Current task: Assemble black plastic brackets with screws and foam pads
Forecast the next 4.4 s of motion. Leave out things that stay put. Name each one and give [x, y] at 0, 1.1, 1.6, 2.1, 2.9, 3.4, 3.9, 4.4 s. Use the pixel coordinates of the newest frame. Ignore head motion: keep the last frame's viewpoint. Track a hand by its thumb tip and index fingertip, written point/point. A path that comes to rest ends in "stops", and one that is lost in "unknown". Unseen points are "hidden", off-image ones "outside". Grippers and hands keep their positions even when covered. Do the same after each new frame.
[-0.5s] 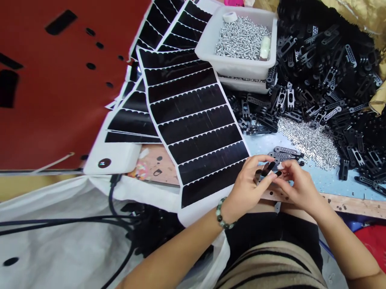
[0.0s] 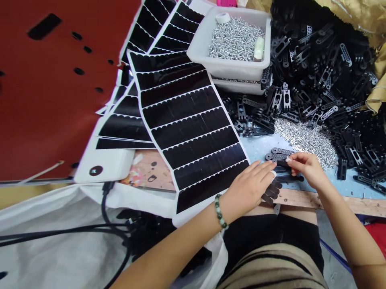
left hand: [266, 184]/[275, 179] [267, 182]/[277, 177] [266, 183]/[278, 179] [269, 176]/[276, 161] [255, 181]/[275, 163] [253, 181]/[273, 163] [262, 175]/[275, 160] [261, 179]/[274, 161]
right hand: [287, 161]/[288, 162] [289, 161]/[290, 157] [288, 160]/[289, 158] [278, 172]/[275, 163] [280, 153]/[278, 156] [280, 152]/[278, 156] [281, 155]/[284, 150] [287, 158]/[284, 160]

